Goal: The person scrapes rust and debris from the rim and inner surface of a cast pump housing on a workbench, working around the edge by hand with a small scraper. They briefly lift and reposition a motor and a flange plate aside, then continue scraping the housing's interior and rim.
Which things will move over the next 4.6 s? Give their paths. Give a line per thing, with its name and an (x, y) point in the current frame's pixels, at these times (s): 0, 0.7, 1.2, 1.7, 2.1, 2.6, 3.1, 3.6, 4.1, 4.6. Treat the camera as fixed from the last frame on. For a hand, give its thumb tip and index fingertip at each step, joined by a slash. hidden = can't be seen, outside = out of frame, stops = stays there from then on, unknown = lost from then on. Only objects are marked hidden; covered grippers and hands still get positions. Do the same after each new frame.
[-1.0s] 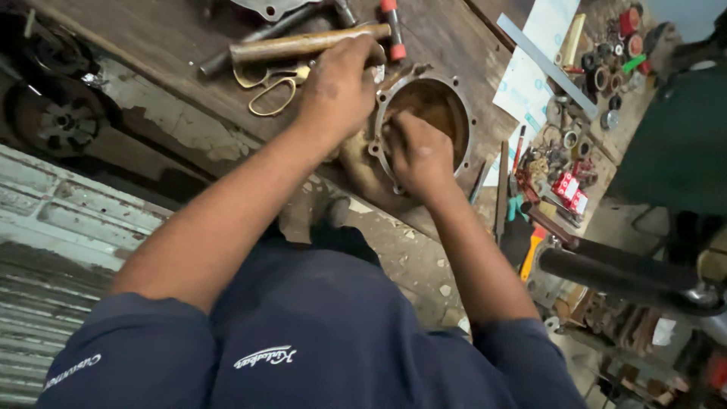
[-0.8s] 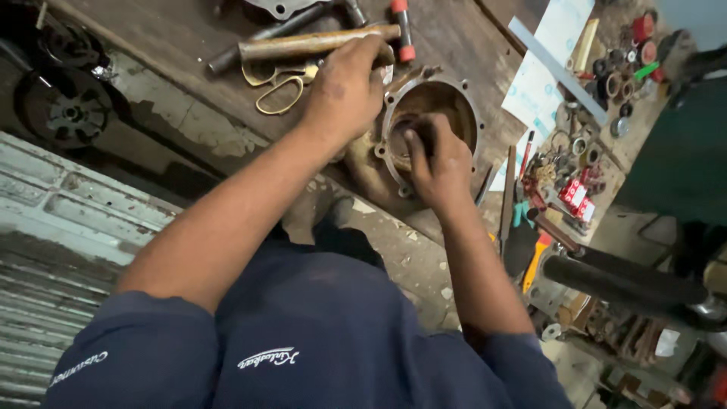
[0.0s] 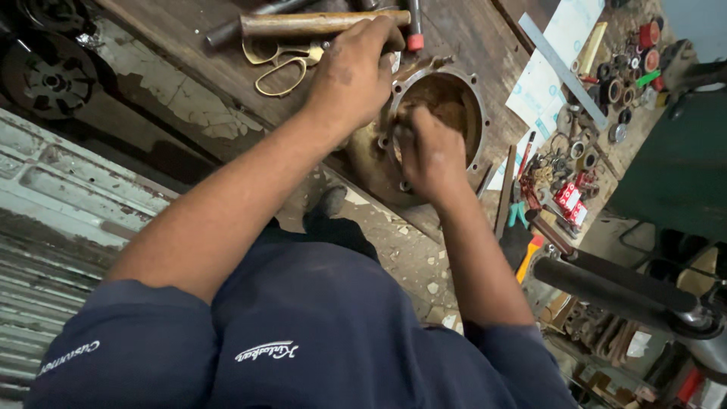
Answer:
small hand scraper: (402, 120) (398, 113) (397, 107) (399, 134) (397, 111) (397, 134) (400, 128) (404, 120) (397, 122) (457, 142)
left hand: (392, 57)/(394, 40) (381, 58)/(398, 23) (383, 61)/(404, 21) (386, 56)/(397, 28) (383, 58)/(392, 40) (390, 57)/(398, 32) (391, 60)/(403, 25) (392, 55)/(402, 23) (392, 59)/(404, 22) (392, 41)/(398, 15)
right hand: (402, 128)/(408, 119) (399, 128)/(407, 119) (398, 130)/(409, 127) (400, 145)/(401, 127) (399, 137)/(405, 128) (399, 143)/(403, 128) (399, 134)/(400, 123) (398, 134)/(406, 126) (398, 142)/(404, 137) (441, 145)/(449, 135)

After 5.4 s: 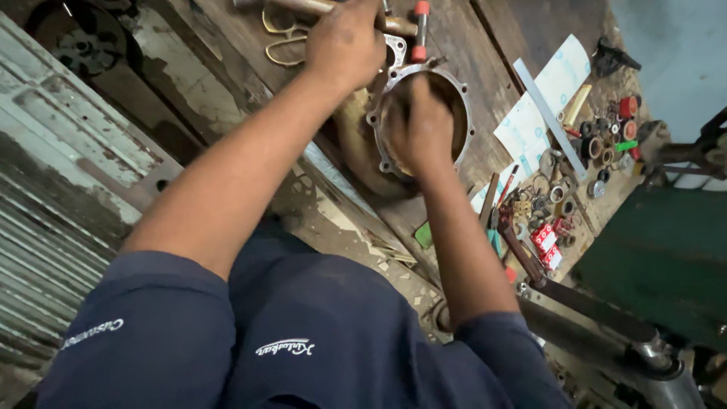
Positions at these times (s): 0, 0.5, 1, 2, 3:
left hand: (376, 29)/(375, 14) (374, 32)/(372, 20) (373, 37)/(373, 24) (392, 56)/(410, 30) (385, 64)/(407, 39)
right hand: (392, 95)/(404, 85) (399, 92)/(417, 66) (402, 80)/(417, 66) (410, 105)/(425, 95) (415, 107)/(423, 100)

